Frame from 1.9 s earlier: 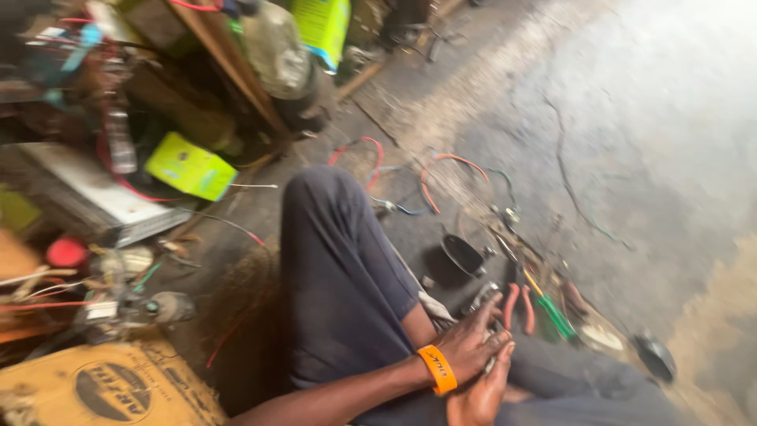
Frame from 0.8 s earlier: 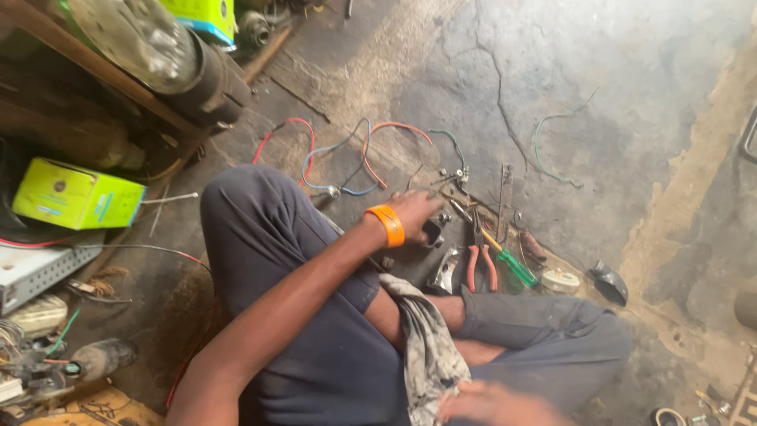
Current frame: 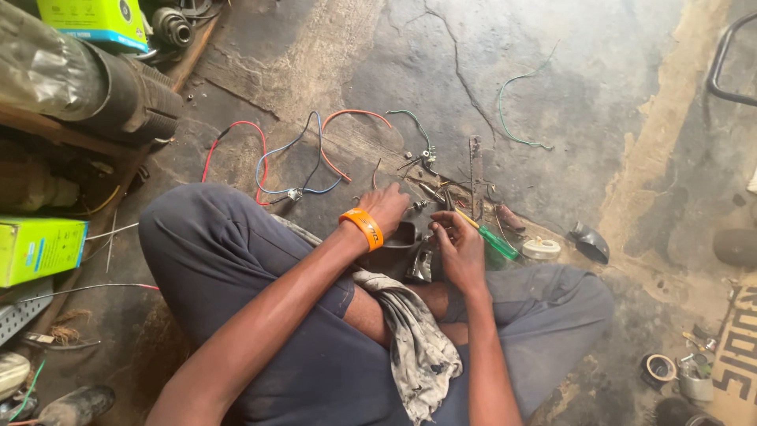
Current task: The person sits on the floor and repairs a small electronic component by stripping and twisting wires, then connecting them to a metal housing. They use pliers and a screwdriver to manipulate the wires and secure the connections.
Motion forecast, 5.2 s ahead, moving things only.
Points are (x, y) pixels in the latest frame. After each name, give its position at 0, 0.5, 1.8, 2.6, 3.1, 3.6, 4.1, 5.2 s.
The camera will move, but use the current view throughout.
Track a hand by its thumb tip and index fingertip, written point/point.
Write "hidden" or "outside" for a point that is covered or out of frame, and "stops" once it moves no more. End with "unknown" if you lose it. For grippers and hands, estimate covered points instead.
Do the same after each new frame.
green wire with spring contact: (421, 128) (421, 128) (421, 128) (421, 128) (421, 128) (421, 128) (421, 128) (436, 205)
thin brown wire with metal contact: (376, 175) (430, 217) (439, 223) (447, 219) (451, 218) (432, 210) (400, 174) hidden
left hand: (397, 208)/(399, 204) (420, 224)/(419, 220) (431, 233)/(435, 224) (441, 232)/(439, 223) (436, 232)/(435, 221) (414, 216)/(407, 216) (379, 199)/(363, 192) (430, 207)/(425, 199)
right hand: (436, 226)/(434, 218) (451, 241)/(449, 221) (462, 243)/(448, 227) (474, 239)/(459, 223) (470, 237)/(457, 225) (456, 228)/(445, 218) (411, 162)/(405, 141) (463, 257)/(449, 233)

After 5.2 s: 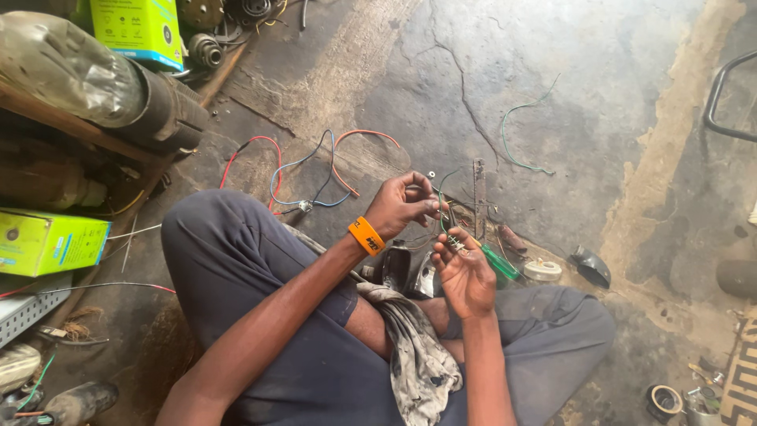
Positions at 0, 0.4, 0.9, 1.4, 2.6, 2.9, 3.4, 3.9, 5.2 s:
left hand: (435, 202)/(430, 195) (435, 201)/(438, 192) (436, 200)/(437, 192) (432, 192)/(433, 191) (438, 195)/(442, 192) (436, 190)/(441, 187) (436, 188)/(443, 186) (438, 188)/(441, 190) (447, 208)/(438, 200)
right hand: (466, 252)/(453, 229) (464, 251)/(449, 225) (466, 251)/(453, 227) (455, 252)/(450, 228) (469, 242)/(468, 227) (458, 246)/(459, 220) (457, 248)/(458, 222) stops

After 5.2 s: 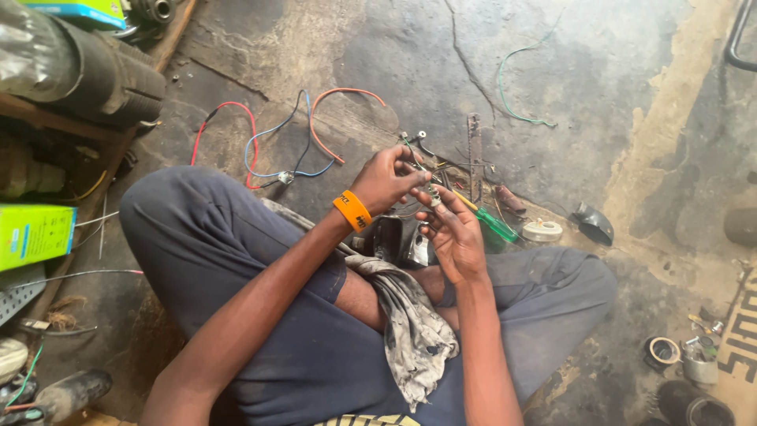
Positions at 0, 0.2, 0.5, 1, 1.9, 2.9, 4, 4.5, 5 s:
green wire with spring contact: (426, 180) (428, 181) (433, 181) (433, 191) (434, 186) (443, 177) (449, 170) (453, 177) (455, 182)
left hand: (427, 175)/(419, 166) (428, 181)/(412, 150) (425, 184)/(409, 150) (429, 200)/(432, 181) (433, 191)/(437, 184) (440, 189)/(443, 172) (446, 191)/(456, 166) (450, 188)/(450, 165) (453, 191)/(448, 179)
right hand: (441, 209)/(435, 190) (444, 207)/(439, 190) (447, 206)/(442, 190) (442, 202)/(439, 195) (451, 202)/(441, 194) (454, 203)/(447, 195) (457, 199)/(453, 188) (461, 199)/(458, 189) (465, 200)/(464, 194)

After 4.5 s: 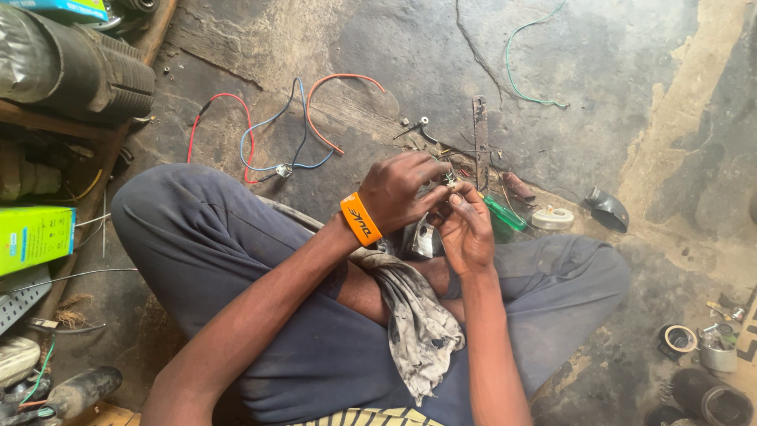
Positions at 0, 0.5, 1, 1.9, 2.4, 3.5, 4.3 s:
left hand: (445, 190)/(445, 166) (448, 192)/(444, 180) (450, 192)/(447, 183) (437, 173)/(456, 178) (445, 172)/(460, 171) (454, 190)/(467, 183) (450, 189)/(457, 178)
right hand: (458, 200)/(455, 189) (462, 201)/(461, 194) (464, 202)/(462, 193) (462, 200)/(459, 194) (464, 201)/(458, 197) (468, 197)/(470, 184) (467, 198)/(464, 182)

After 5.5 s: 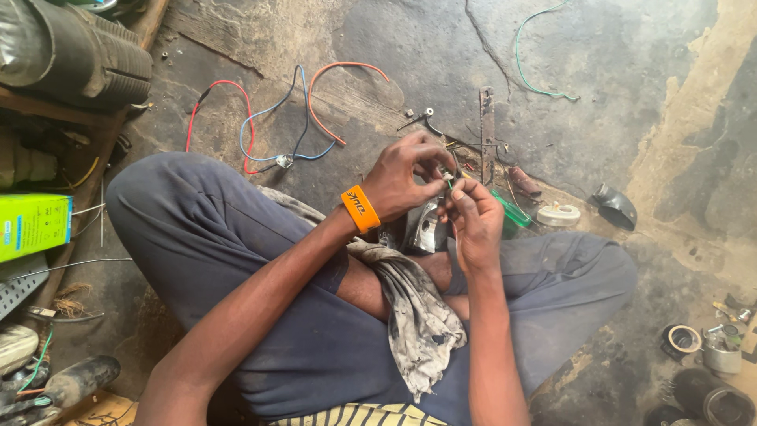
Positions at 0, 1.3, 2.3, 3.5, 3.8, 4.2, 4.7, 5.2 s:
green wire with spring contact: (450, 180) (463, 181) (445, 201) (458, 194) (457, 191) (460, 214) (464, 222) (465, 236)
left hand: (444, 181)/(452, 167) (467, 211)/(477, 181) (453, 251)/(465, 224) (452, 255)/(466, 219) (454, 241)/(469, 215) (456, 239)/(473, 207) (456, 237)/(459, 212) (455, 240)/(451, 218)
right hand: (458, 192)/(453, 191) (489, 237)/(492, 230) (483, 252)/(495, 247) (493, 256)/(507, 249) (493, 254)/(506, 247) (494, 253)/(503, 244) (493, 248)/(501, 241) (462, 202)/(463, 194)

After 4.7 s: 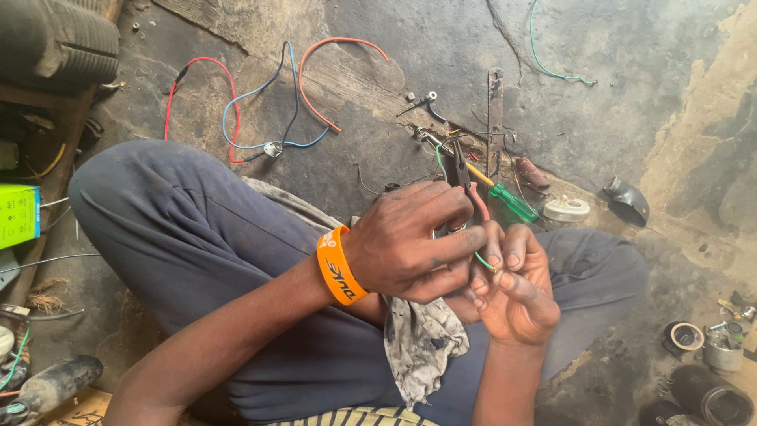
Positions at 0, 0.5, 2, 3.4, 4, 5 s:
green wire with spring contact: (475, 246) (474, 257) (469, 283) (436, 217) (449, 234) (464, 209)
left hand: (468, 267)/(473, 239) (466, 271)/(462, 246) (449, 305)/(450, 281) (434, 217)/(452, 217) (431, 224)/(443, 222) (448, 200)/(469, 196)
right hand: (509, 276)/(518, 266) (470, 211)/(471, 202) (407, 256)/(418, 215) (456, 237)/(445, 228) (466, 261)/(460, 243) (479, 233)/(483, 221)

